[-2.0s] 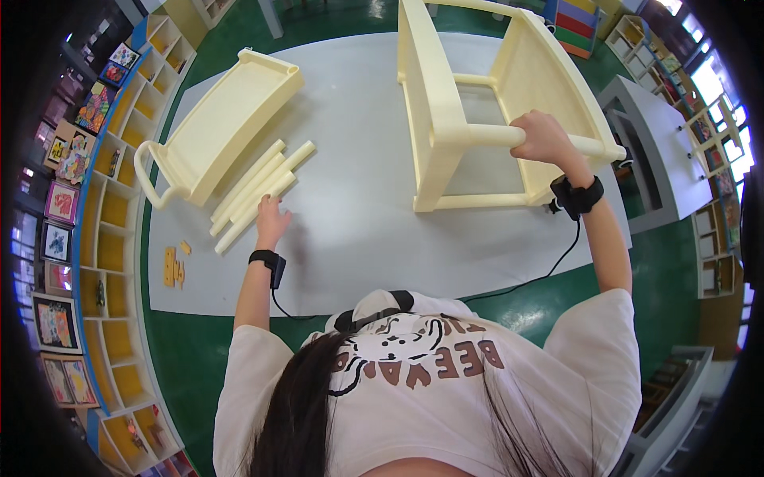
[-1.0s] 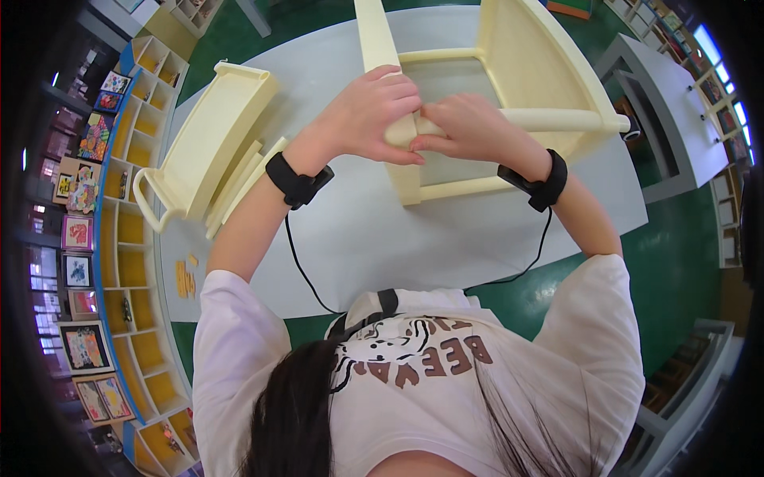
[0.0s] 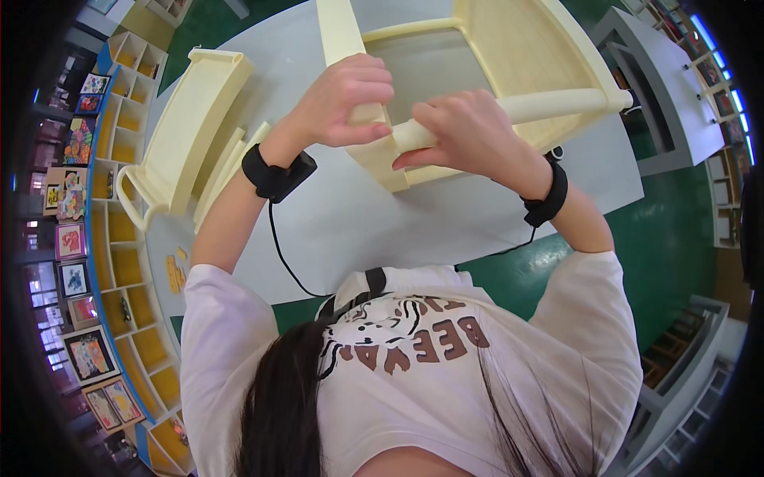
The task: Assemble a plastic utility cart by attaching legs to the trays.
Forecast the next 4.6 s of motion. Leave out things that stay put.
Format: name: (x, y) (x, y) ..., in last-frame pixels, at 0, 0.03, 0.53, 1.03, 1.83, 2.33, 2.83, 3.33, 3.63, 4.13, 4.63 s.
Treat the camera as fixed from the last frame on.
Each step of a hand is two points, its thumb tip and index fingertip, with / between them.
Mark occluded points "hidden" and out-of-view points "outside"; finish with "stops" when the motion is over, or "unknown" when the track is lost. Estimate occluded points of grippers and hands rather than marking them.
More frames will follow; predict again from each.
cream plastic tray with corner sockets: (356, 72) (356, 73) (362, 87) (357, 84) (351, 99) (355, 94) (352, 103) (353, 84) (344, 100) (343, 117) (345, 84)
cream wheeled cart base with four legs: (525, 66) (524, 66) (537, 77) (536, 79) (537, 79) (546, 79) (544, 81) (541, 74) (555, 78) (576, 62) (553, 42)
left hand: (381, 133)/(373, 99) (383, 132)/(373, 100) (377, 128)/(366, 100) (366, 134)/(356, 101) (357, 132)/(347, 97) (357, 109)/(349, 79) (361, 115)/(348, 84) (371, 152)/(374, 111) (345, 166)/(367, 87) outside outside
right hand: (405, 169)/(442, 130) (405, 167)/(440, 130) (418, 199)/(417, 175) (404, 192)/(414, 186) (400, 196)/(417, 186) (403, 202)/(421, 185) (402, 204)/(420, 187) (414, 223)/(430, 203) (425, 248)/(441, 224) (480, 238)/(491, 242) (490, 182)/(514, 182)

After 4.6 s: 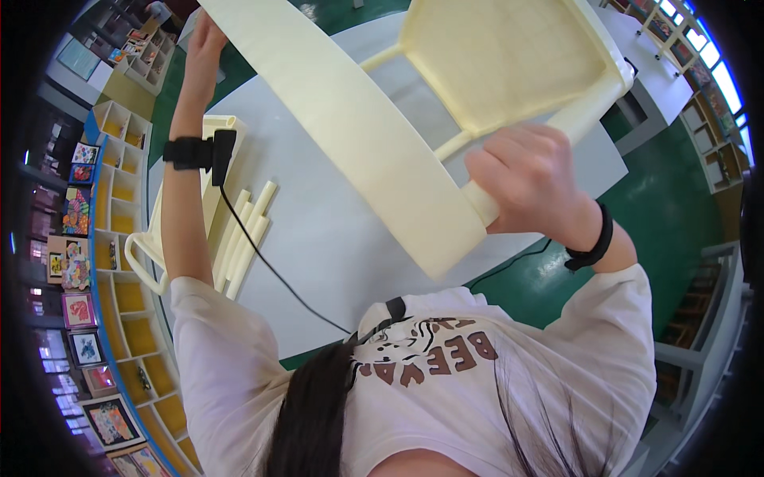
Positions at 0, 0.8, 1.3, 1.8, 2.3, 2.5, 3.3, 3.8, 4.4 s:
cream plastic tray with corner sockets: (346, 131) (307, 104) (279, 85) (279, 90) (273, 110) (284, 119) (286, 142) (274, 149) (281, 171)
cream wheeled cart base with four legs: (507, 60) (480, 18) (476, 8) (472, 14) (455, 10) (469, 18) (484, 75) stops
left hand: (213, 26)/(222, 15) (311, 181)/(342, 91) (344, 138)/(327, 81) (338, 136)/(322, 84) (283, 138)/(269, 81) (284, 126)/(273, 73) (320, 182)/(241, 166) (367, 202)/(336, 187) (364, 208)/(343, 198)
right hand: (484, 189)/(503, 181) (405, 109)/(408, 95) (380, 98)/(384, 86) (393, 103)/(393, 90) (422, 108)/(400, 87) (413, 105)/(399, 82) (397, 223)/(392, 203) (381, 227)/(379, 215) (378, 227)/(383, 215)

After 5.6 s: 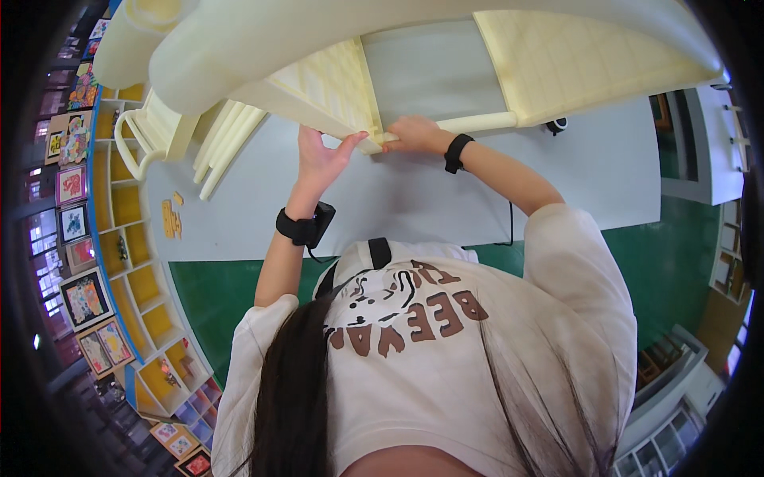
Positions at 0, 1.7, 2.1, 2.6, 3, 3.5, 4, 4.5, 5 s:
cream plastic tray with corner sockets: (304, 78) (290, 65) (289, 66) (279, 65) (267, 26) (277, 24) (273, 36) (296, 19) (305, 35)
cream wheeled cart base with four legs: (573, 54) (578, 75) (576, 69) (573, 63) (578, 55) (567, 44) (572, 43) (561, 28) outside
left hand: (363, 132)/(343, 113) (352, 130)/(330, 113) (351, 129)/(327, 108) (344, 133)/(317, 109) (345, 140)/(317, 109) (324, 118)/(275, 85) (288, 62)/(244, 39) outside outside
right hand: (382, 153)/(401, 140) (379, 152)/(395, 138) (378, 159)/(399, 140) (394, 159)/(402, 143) (430, 155)/(440, 139) (447, 169)/(448, 163) (453, 191)/(454, 185) (459, 164)/(464, 160) (463, 137)/(460, 130)

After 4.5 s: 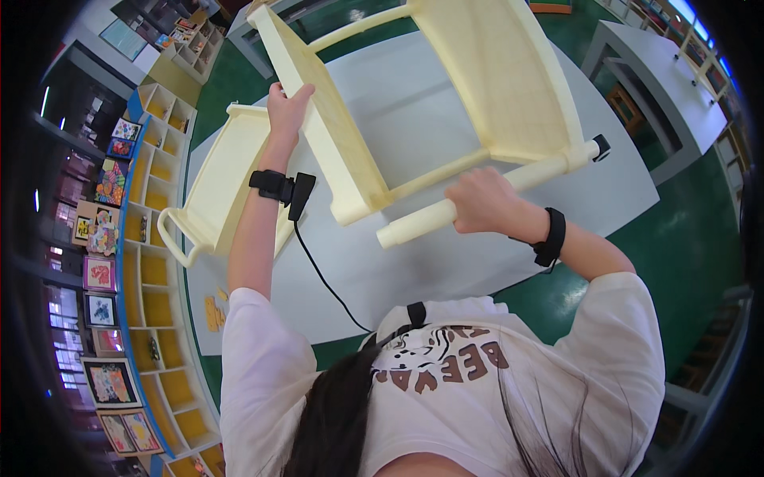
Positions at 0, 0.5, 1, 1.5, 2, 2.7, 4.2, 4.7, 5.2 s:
cream plastic tray with corner sockets: (328, 125) (334, 139) (333, 131) (331, 128) (342, 145) (342, 145) (332, 153) stops
cream wheeled cart base with four legs: (501, 83) (481, 68) (473, 56) (462, 54) (486, 75) (493, 85) (499, 94) (502, 100) (501, 101)
left hand: (310, 84)/(295, 81) (316, 84)/(311, 88) (322, 87)/(299, 82) (386, 224)/(349, 196) (388, 221)/(381, 215) (382, 220)/(377, 210) (375, 233)/(371, 227) stops
right hand: (467, 211)/(470, 207) (463, 186)/(460, 183) (460, 171)/(459, 168) (443, 158)/(449, 147) (418, 232)/(417, 208) (403, 225)/(407, 222) (398, 237)/(411, 227) (399, 239)/(413, 227) (401, 242)/(411, 224)

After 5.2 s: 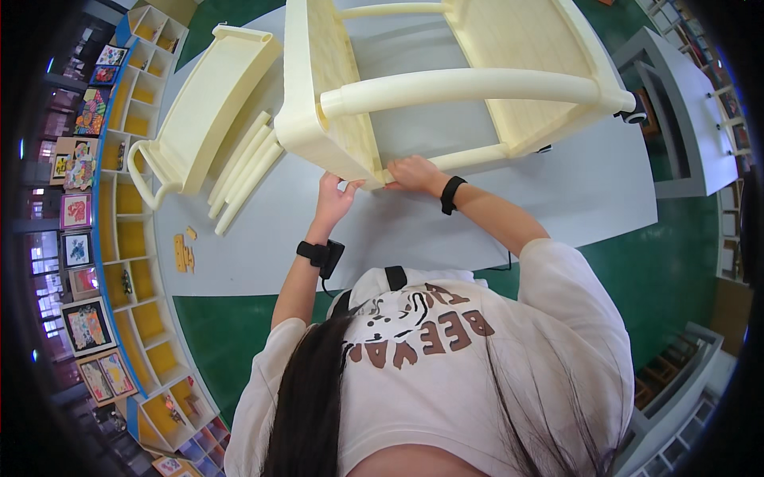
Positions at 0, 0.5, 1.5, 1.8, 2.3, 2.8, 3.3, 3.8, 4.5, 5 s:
cream plastic tray with corner sockets: (325, 83) (326, 80) (325, 73) (312, 73) (317, 69) (310, 69) (301, 70) (314, 70) (305, 84) (288, 82)
cream wheeled cart base with four legs: (529, 66) (526, 60) (529, 65) (534, 68) (538, 75) (540, 74) (541, 75) (541, 75) (538, 82) (529, 57)
left hand: (360, 179)/(358, 172) (387, 177)/(363, 162) (338, 157)/(347, 145) (309, 154)/(328, 153) (315, 150)/(329, 158) (302, 148)/(319, 156) (292, 145)/(313, 148) (304, 148)/(320, 154) (296, 156)/(313, 157) (263, 172)/(282, 162)
right hand: (387, 191)/(400, 172) (385, 188)/(397, 172) (394, 181)/(395, 178) (382, 176)/(382, 175) (385, 176)/(384, 173) (380, 177)/(379, 171) (378, 173)/(377, 169) (354, 181)/(379, 173) (367, 197)/(394, 193) (393, 201)/(395, 190)

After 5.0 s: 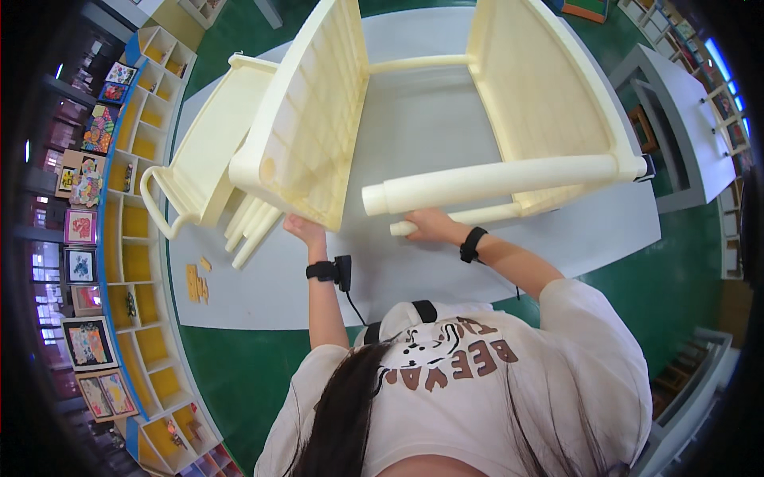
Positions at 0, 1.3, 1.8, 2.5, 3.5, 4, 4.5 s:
cream plastic tray with corner sockets: (310, 119) (284, 146) (296, 157) (362, 183) (359, 173) (364, 168) (362, 166)
left hand: (287, 209)/(304, 199) (245, 248)/(270, 247) (261, 278)/(277, 270) (360, 257)/(323, 266) (362, 254)/(336, 253) (375, 247)/(352, 244) (363, 242)/(341, 238)
right hand: (411, 236)/(413, 227) (439, 243)/(434, 226) (436, 237)/(443, 221) (453, 226)/(459, 210) unknown

